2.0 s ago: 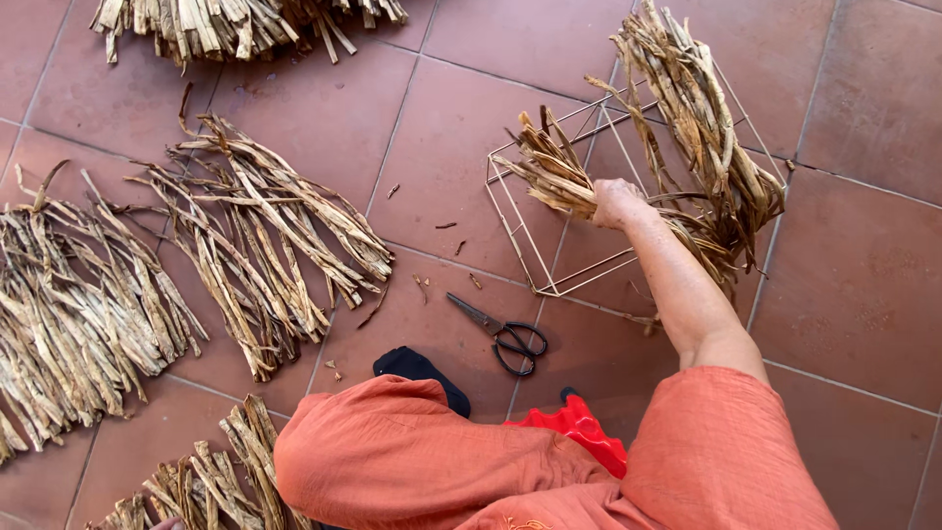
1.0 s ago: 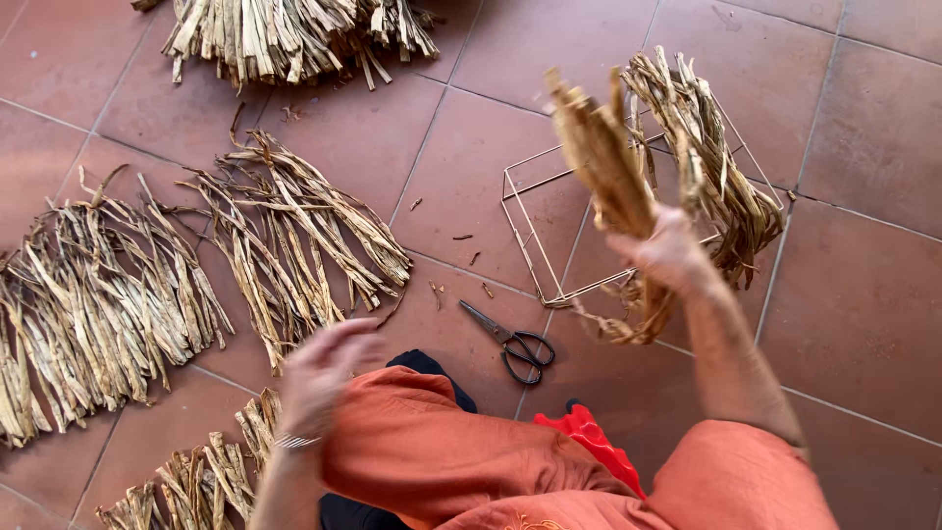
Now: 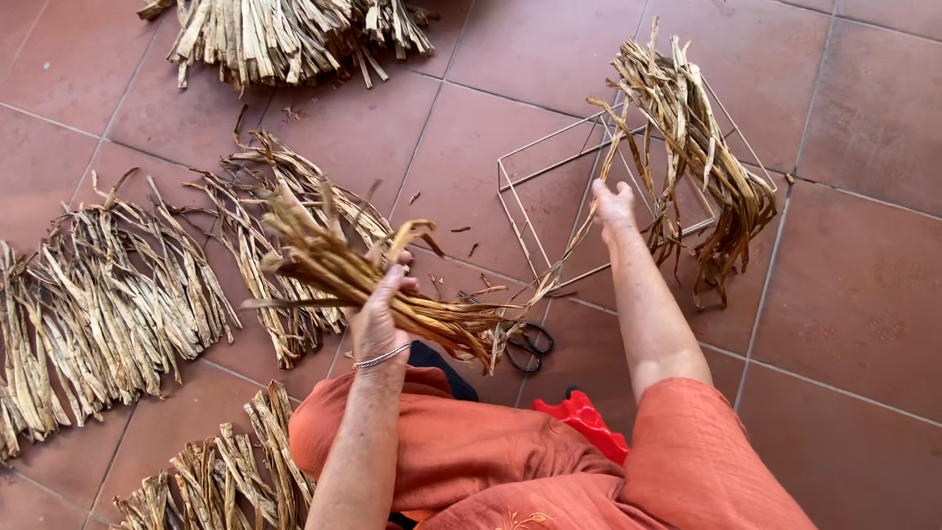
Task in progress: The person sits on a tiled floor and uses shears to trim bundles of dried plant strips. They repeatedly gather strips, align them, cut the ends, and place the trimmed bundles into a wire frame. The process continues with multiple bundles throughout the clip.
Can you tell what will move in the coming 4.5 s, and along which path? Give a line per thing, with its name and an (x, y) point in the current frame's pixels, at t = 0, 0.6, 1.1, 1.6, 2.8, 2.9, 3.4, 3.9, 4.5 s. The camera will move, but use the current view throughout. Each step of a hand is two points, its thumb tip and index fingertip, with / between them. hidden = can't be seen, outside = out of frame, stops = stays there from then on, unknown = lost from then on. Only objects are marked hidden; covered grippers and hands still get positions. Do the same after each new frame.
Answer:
bundle of dried brown plant strips: (380, 291) (322, 282) (68, 385) (173, 475) (242, 473) (243, 474) (261, 462) (247, 470) (225, 461)
left hand: (396, 270)/(381, 248) (333, 258)/(324, 240) (82, 348)/(68, 337) (190, 452)/(178, 439) (267, 458)/(275, 448) (261, 455)/(270, 447) (285, 448)/(293, 436) (262, 447)/(278, 432) (245, 439)/(245, 430)
right hand: (593, 168)/(619, 165) (473, 219)/(466, 213) (122, 363)/(84, 347) (205, 422)/(202, 443) (208, 332)/(189, 336) (212, 330)/(195, 334) (227, 315)/(214, 323) (221, 314)/(208, 312) (216, 420)/(219, 409)

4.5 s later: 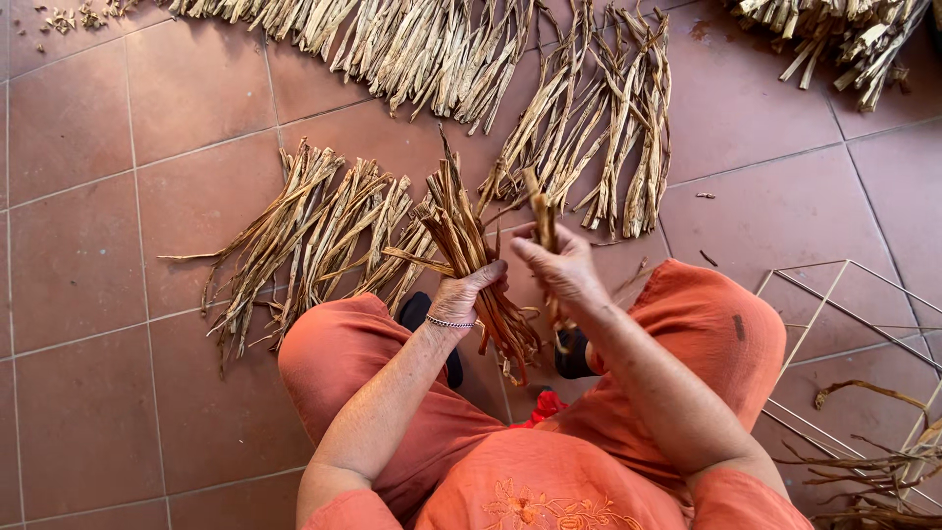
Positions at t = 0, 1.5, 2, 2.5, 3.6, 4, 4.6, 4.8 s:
bundle of dried brown plant strips: (475, 265) (474, 242) (463, 242) (472, 247) (454, 238) (467, 250) (485, 268) (486, 274)
left hand: (496, 266)/(495, 257) (497, 258)/(498, 252) (489, 243)/(490, 243) (494, 254)/(493, 242) (477, 237)/(480, 235) (486, 245)/(491, 251) (504, 273)/(511, 270) (508, 280)/(510, 268)
right hand: (519, 241)/(521, 233) (502, 269)/(493, 246) (507, 262)/(492, 263) (501, 266)/(498, 264) (501, 258)/(499, 259) (525, 230)/(526, 213) (536, 229)/(540, 229) (541, 224)/(548, 227)

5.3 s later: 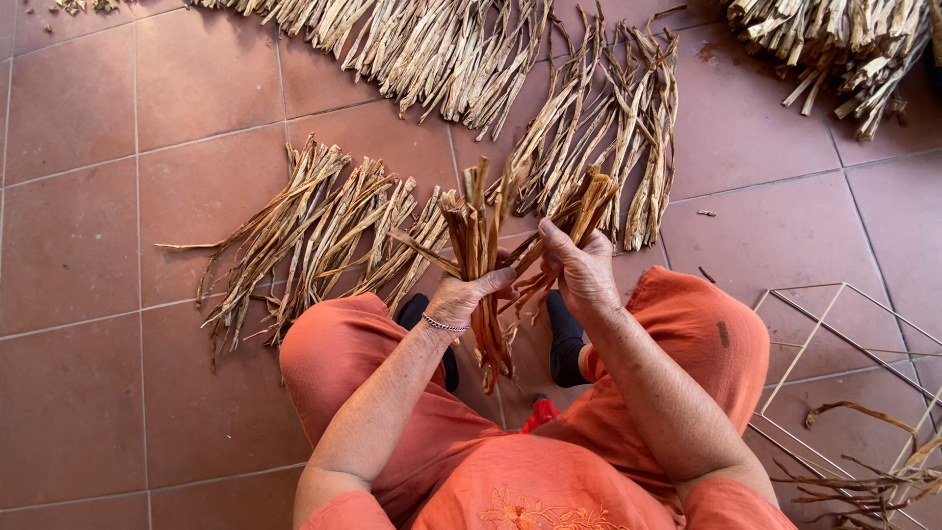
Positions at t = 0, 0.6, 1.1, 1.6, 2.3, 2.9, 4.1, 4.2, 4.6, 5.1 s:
bundle of dried brown plant strips: (483, 272) (480, 266) (459, 253) (470, 253) (458, 260) (478, 268) (451, 261) (459, 260) (499, 268) (510, 261)
left hand: (506, 273)/(509, 261) (504, 272)/(508, 268) (482, 256)/(480, 243) (486, 243)/(489, 237) (485, 254)/(485, 267) (504, 273)/(509, 269) (467, 259)/(478, 251) (469, 256)/(480, 259) (500, 271)/(506, 268) (487, 261)/(492, 255)
right hand: (550, 226)/(552, 231) (535, 234)/(528, 233) (545, 229)/(535, 234) (503, 256)/(497, 241) (657, 170)/(661, 173) (552, 215)/(549, 218) (658, 180)/(644, 177) (625, 186)/(613, 185) (522, 239)/(521, 228) (516, 244)/(519, 250)

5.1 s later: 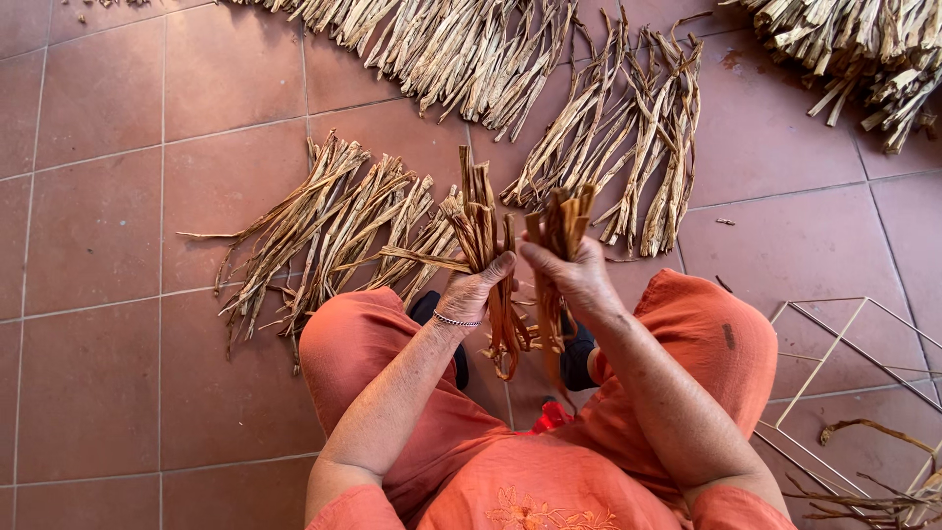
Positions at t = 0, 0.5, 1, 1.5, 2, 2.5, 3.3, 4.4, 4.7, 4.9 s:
bundle of dried brown plant strips: (527, 262) (555, 258) (513, 267) (590, 250) (613, 250) (561, 255) (547, 255) (540, 263) (545, 258) (530, 262)
left hand: (504, 261)/(508, 256) (496, 250)/(508, 259) (528, 258)/(520, 251) (514, 256)/(525, 233) (506, 243)/(508, 238) (504, 243)/(520, 244) (510, 247)/(520, 241) (508, 252)/(520, 248) (502, 245)/(514, 248) (509, 254)/(513, 243)
right hand: (534, 245)/(536, 251) (567, 223)/(556, 222) (488, 276)/(497, 243) (605, 201)/(600, 206) (597, 207)/(602, 201) (565, 214)/(558, 217) (552, 220)/(550, 217) (526, 238)/(534, 226) (532, 238)/(530, 226) (508, 254)/(509, 238)

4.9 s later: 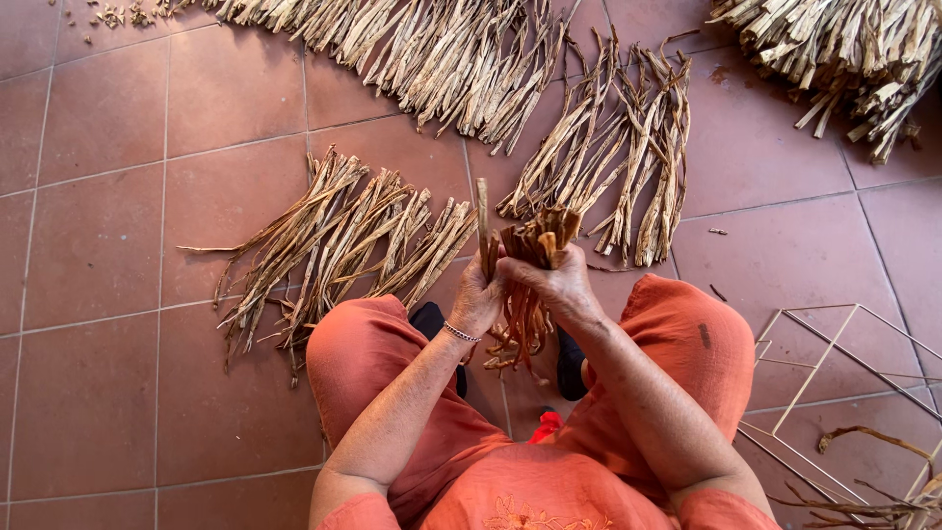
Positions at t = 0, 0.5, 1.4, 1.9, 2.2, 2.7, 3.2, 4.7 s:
bundle of dried brown plant strips: (530, 272) (540, 268) (505, 276) (494, 288) (477, 281) (445, 251) (390, 253) (493, 269)
left hand: (509, 265)/(512, 254) (525, 278)/(522, 234) (527, 286)/(526, 273) (523, 298)/(520, 283) (506, 276)/(507, 253) (440, 206)/(440, 206) (291, 219)/(311, 234) (513, 219)/(510, 230)
right hand: (508, 265)/(509, 250) (529, 251)/(527, 236) (537, 245)/(550, 152) (477, 205)/(449, 192) (500, 216)/(469, 170) (459, 306)/(452, 248) (522, 251)/(526, 243) (692, 194)/(725, 145)

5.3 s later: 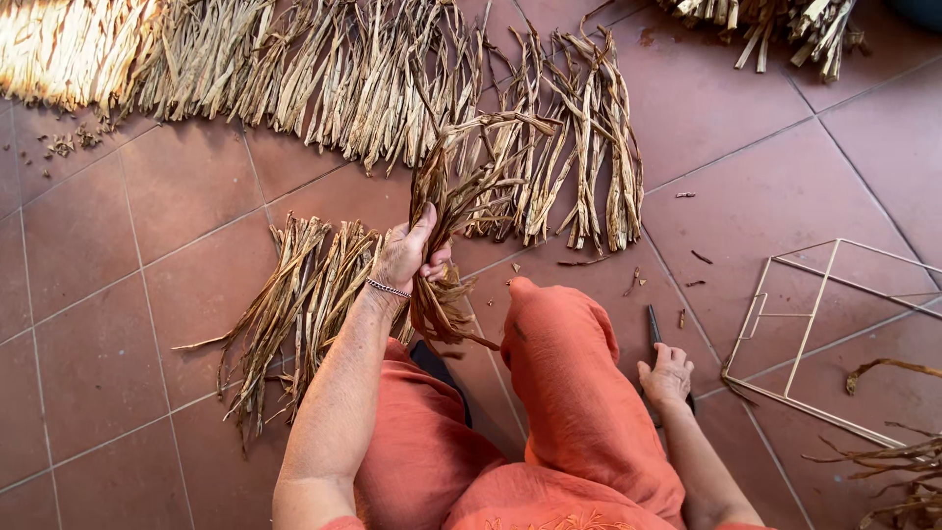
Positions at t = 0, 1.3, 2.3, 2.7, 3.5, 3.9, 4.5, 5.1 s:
bundle of dried brown plant strips: (433, 236) (429, 217) (456, 221) (471, 228) (476, 230) (479, 234) (478, 230) (488, 246)
black metal shears: (656, 344) (642, 342) (606, 310) (579, 297) (560, 288) (547, 289) (613, 287) (639, 276)
left hand: (430, 205)/(446, 239) (450, 220)/(444, 226) (474, 231)/(468, 236) (489, 246)/(484, 247) (490, 235)/(493, 239) (501, 240)/(498, 245) (469, 229)/(469, 251) (481, 264)/(487, 262)
right hand: (629, 353)/(654, 324) (645, 343)/(623, 338) (608, 332)/(588, 300) (561, 322)/(584, 272) (541, 330)/(575, 268) (531, 320)/(558, 269) (599, 309)/(624, 264) (651, 293)/(618, 262)

